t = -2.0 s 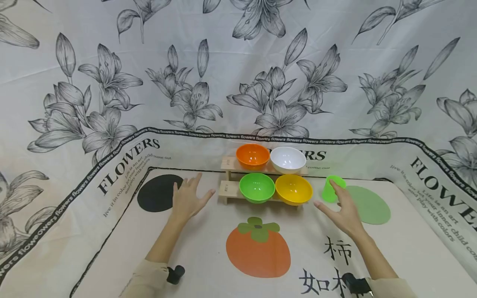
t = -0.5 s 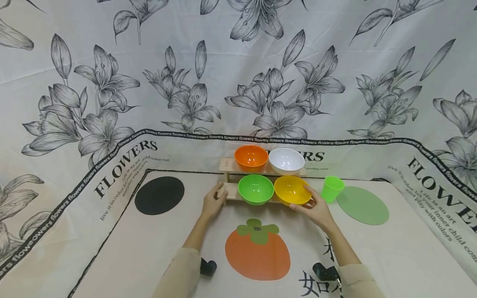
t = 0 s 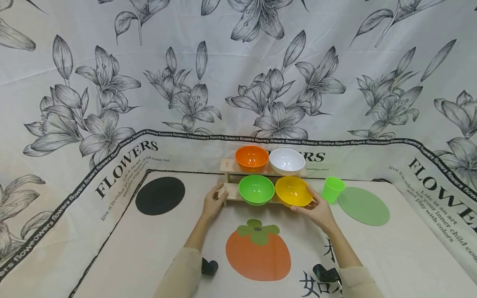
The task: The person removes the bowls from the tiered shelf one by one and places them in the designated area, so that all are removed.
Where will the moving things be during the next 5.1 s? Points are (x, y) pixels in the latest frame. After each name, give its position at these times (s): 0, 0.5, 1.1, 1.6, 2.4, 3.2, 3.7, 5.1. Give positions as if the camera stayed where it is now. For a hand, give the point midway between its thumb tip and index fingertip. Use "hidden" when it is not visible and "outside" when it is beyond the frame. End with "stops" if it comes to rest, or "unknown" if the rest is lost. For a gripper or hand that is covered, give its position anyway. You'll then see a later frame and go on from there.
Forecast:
yellow plastic bowl: (294, 191) (297, 203) (291, 219) (272, 228) (248, 231) (240, 234) stops
right hand: (307, 195) (311, 205) (305, 221) (286, 229) (263, 231) (255, 236) (271, 216) (270, 191)

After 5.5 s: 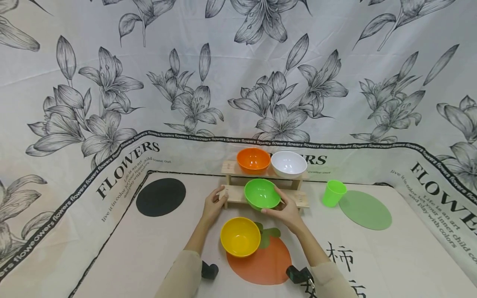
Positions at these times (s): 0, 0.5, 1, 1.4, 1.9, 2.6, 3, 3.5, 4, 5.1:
green plastic bowl: (262, 195) (271, 204) (276, 219) (277, 227) (280, 233) stops
white plastic bowl: (289, 164) (289, 164) (289, 164) (289, 164) (289, 164) (289, 164) (289, 164) (288, 165) (291, 164) (296, 178)
right hand: (276, 197) (285, 207) (290, 221) (291, 228) (294, 234) (315, 190) (315, 167) (304, 165) (304, 167) (311, 182)

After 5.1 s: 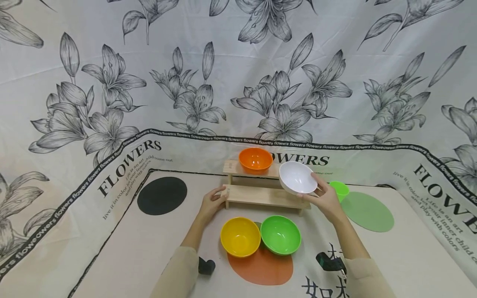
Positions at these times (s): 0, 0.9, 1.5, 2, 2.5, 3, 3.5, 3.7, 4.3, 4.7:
white plastic bowl: (298, 178) (308, 207) (313, 220) (318, 226) (319, 231) stops
right hand: (313, 183) (324, 211) (328, 223) (333, 229) (335, 234) (334, 235) (339, 213) (334, 202) (310, 178) (297, 170)

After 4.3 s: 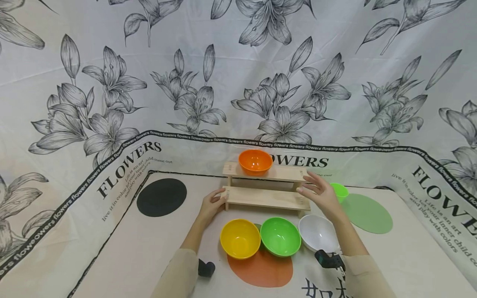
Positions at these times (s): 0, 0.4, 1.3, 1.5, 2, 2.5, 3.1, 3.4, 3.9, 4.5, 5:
orange plastic bowl: (256, 162) (256, 162) (256, 162) (256, 162) (257, 163) (259, 163) (265, 168) (270, 172) (280, 180) (295, 189) (310, 199)
right hand: (310, 179) (297, 171) (277, 165) (272, 165) (271, 165) (272, 166) (278, 172) (284, 175) (295, 183) (310, 193) (325, 203)

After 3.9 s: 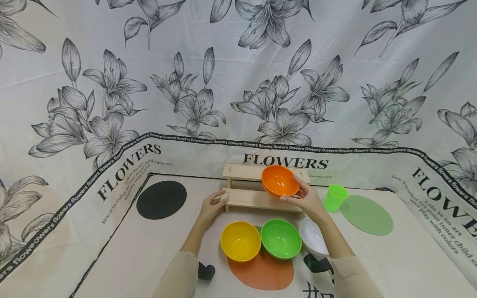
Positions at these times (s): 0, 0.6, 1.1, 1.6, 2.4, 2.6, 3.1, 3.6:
orange plastic bowl: (280, 181) (295, 191) (310, 201) (329, 209) (359, 224) (364, 226) (363, 234) (361, 240)
right hand: (295, 185) (309, 195) (325, 204) (343, 213) (376, 227) (380, 229) (381, 236) (378, 242)

